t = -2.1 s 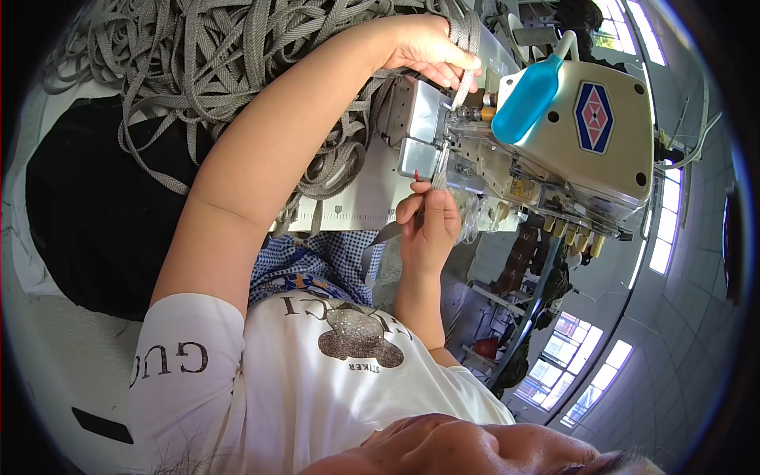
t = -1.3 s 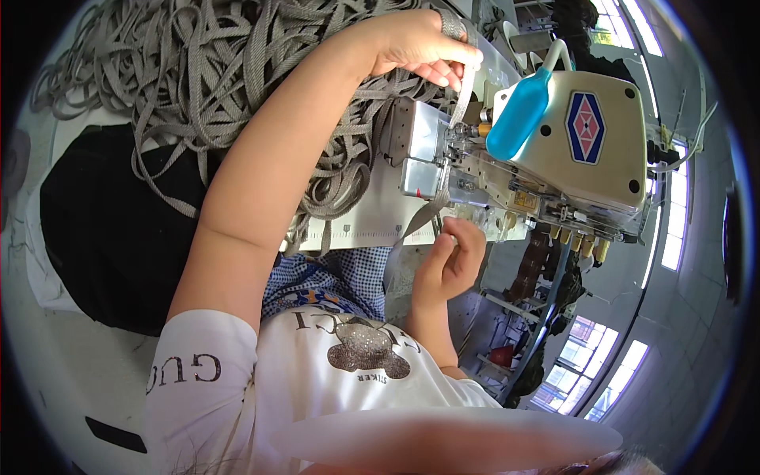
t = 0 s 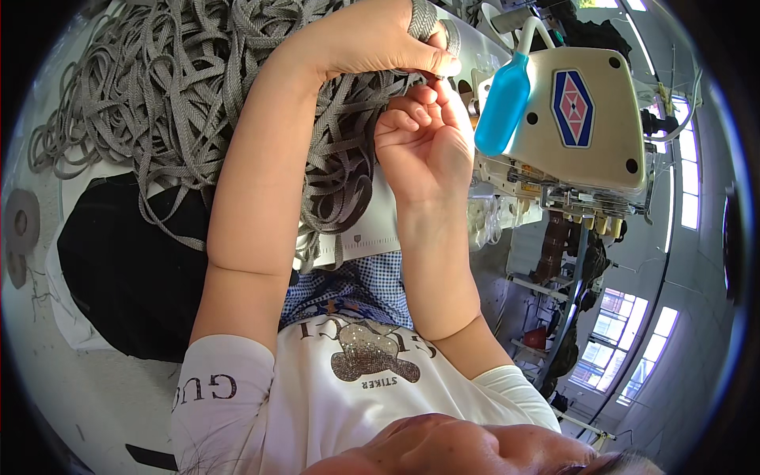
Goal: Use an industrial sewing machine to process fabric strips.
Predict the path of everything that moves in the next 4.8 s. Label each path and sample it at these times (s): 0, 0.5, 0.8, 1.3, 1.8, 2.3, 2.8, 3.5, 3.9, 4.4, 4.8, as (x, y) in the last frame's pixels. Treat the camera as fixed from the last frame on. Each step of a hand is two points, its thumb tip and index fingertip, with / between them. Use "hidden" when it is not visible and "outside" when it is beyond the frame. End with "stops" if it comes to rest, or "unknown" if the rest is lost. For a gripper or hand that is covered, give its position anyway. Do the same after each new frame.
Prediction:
gray woven fabric strip: (442, 74) (439, 80) (442, 90) (438, 73) (436, 76) (439, 88) (430, 54) (427, 74) stops
left hand: (456, 50)/(450, 52) (457, 49)/(446, 49) (452, 32)/(441, 42) (460, 39)/(452, 49) (457, 48)/(445, 49) (450, 30)/(442, 40) (447, 26)/(445, 34) (448, 41)/(452, 32) (449, 46)/(450, 32) (445, 40)/(454, 29) (445, 41)/(457, 33)
right hand: (446, 87)/(440, 90) (431, 91)/(428, 95) (391, 119)/(389, 131) (446, 90)/(437, 90) (445, 89)/(434, 92) (400, 110)/(388, 118) (399, 102)/(423, 68) (432, 85)/(428, 74) (435, 84)/(434, 74) (433, 88)/(425, 89) (416, 106)/(402, 100)

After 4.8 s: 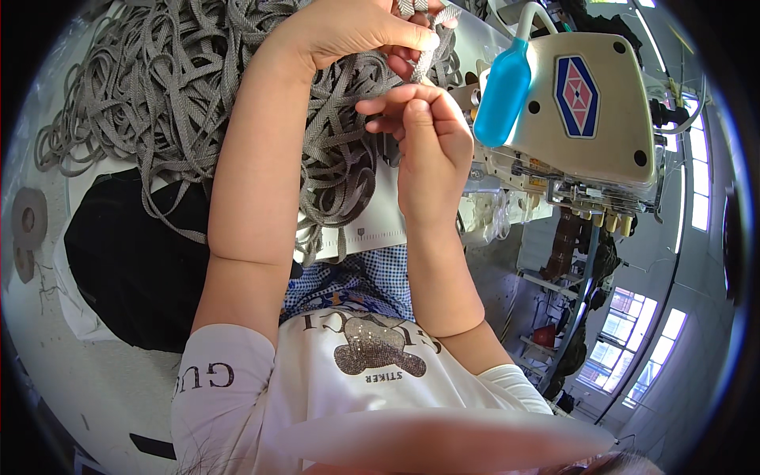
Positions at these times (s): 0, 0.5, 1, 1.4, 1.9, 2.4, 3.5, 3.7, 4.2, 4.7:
gray woven fabric strip: (422, 68) (445, 92) (444, 104) (446, 106) stops
left hand: (439, 31)/(452, 23) (421, 8)/(419, 13) (460, 82)/(447, 89) (463, 78)/(460, 86) (466, 83)/(460, 91) (470, 86)/(463, 93) stops
right hand: (411, 97)/(397, 92) (415, 220)/(407, 205) (451, 207)/(435, 199) (445, 200)/(420, 201) (449, 201)/(425, 200) stops

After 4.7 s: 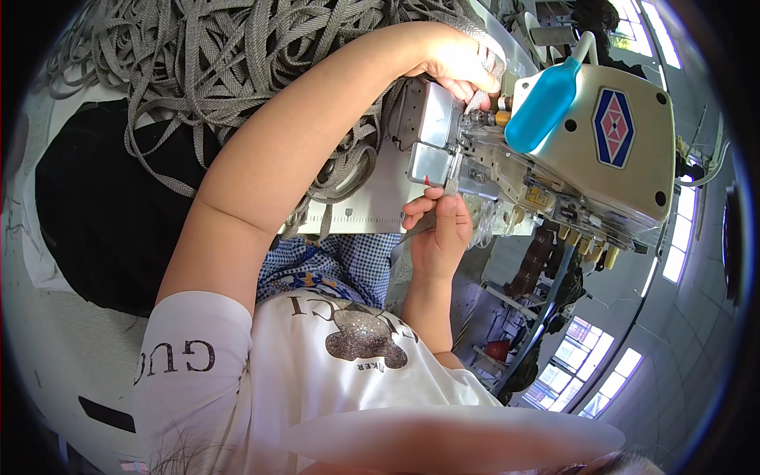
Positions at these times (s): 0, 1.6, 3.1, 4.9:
left hand: (501, 91)/(494, 96) (499, 92)/(490, 100) (479, 30)/(501, 58) (495, 78)/(496, 79)

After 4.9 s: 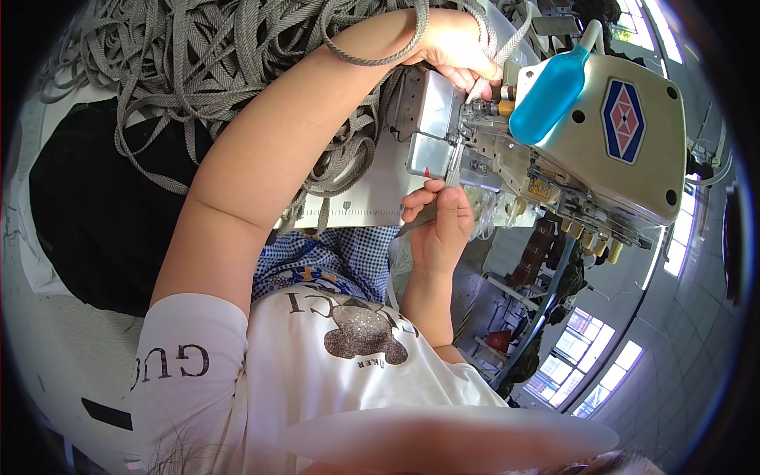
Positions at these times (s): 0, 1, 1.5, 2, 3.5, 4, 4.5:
left hand: (497, 67)/(498, 68) (499, 58)/(499, 63) (495, 65)/(499, 69) (497, 62)/(502, 70) (500, 77)/(492, 85) stops

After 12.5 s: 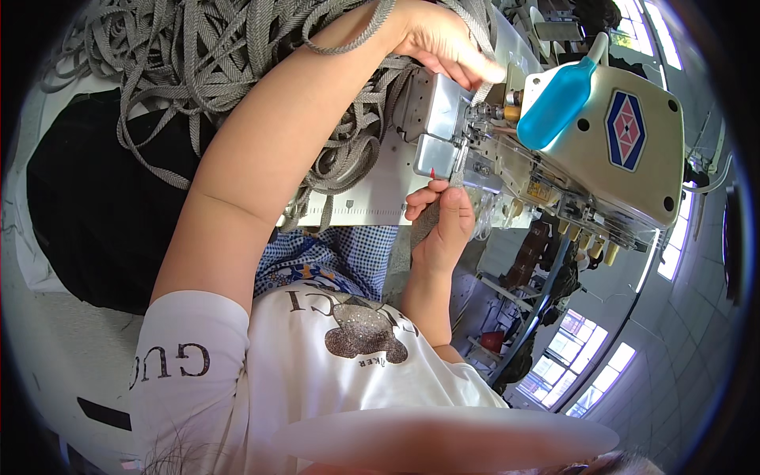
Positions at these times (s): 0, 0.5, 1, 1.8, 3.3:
left hand: (501, 77)/(483, 78) (500, 86)/(502, 86) (502, 73)/(505, 77) (500, 68)/(502, 73) (504, 77)/(496, 85)

